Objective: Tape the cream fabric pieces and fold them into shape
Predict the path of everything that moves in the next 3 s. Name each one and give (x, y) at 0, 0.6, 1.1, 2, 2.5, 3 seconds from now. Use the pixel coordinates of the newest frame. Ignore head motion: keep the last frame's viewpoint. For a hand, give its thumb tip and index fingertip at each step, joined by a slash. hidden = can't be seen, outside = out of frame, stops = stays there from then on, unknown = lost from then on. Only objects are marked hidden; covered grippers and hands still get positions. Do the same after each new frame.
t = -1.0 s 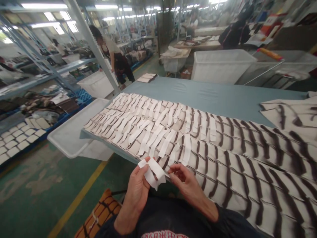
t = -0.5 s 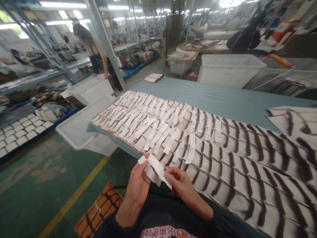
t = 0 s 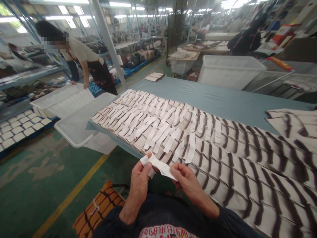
bunch of white tape strips: (158, 166) (162, 168) (165, 173) (160, 176) (157, 181) (158, 182)
left hand: (153, 161)/(150, 154) (157, 165)/(156, 161) (165, 172)/(165, 174) (162, 177)/(162, 181) (156, 184)/(154, 188) (155, 183)/(154, 184)
right hand: (170, 167)/(172, 175) (177, 161)/(177, 168) (177, 160)/(177, 166) (167, 167)/(167, 173) (171, 165)/(170, 170) (168, 178)/(161, 176)

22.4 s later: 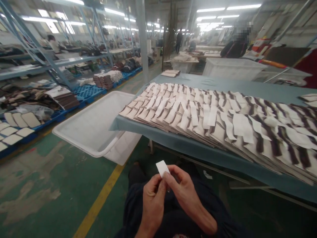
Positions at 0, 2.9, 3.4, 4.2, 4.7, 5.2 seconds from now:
bunch of white tape strips: (163, 170) hidden hidden (164, 158) (174, 167) (187, 189)
cream fabric piece with brown edge: (127, 111) (128, 100) (98, 110) (155, 167) (164, 174) (178, 175)
left hand: (169, 177)/(171, 178) (123, 96)/(122, 97) (95, 97)/(93, 100) (133, 164)/(136, 166) (145, 168)/(149, 162) (156, 167)/(161, 151)

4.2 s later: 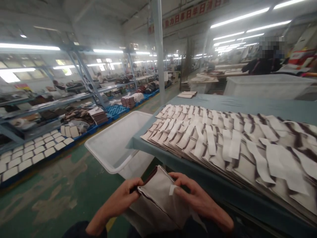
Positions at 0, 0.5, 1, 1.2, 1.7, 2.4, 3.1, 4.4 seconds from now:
bunch of white tape strips: (172, 190) (184, 204) outside (196, 236) (180, 218) (179, 233) outside outside
cream fabric piece with brown edge: (159, 202) (171, 212) (189, 222) (183, 219) (173, 212) (172, 213) (171, 217) (170, 223)
left hand: (141, 190)/(143, 192) (153, 196)/(158, 190) (165, 198)/(171, 180) (160, 199)/(168, 189) (162, 193)/(164, 194) (167, 200)/(167, 205) (162, 206)/(163, 207) (160, 205)/(159, 217)
right hand: (175, 189)/(177, 194) (185, 204)/(188, 213) outside outside (185, 214)/(184, 222) (185, 231)/(184, 237) outside outside

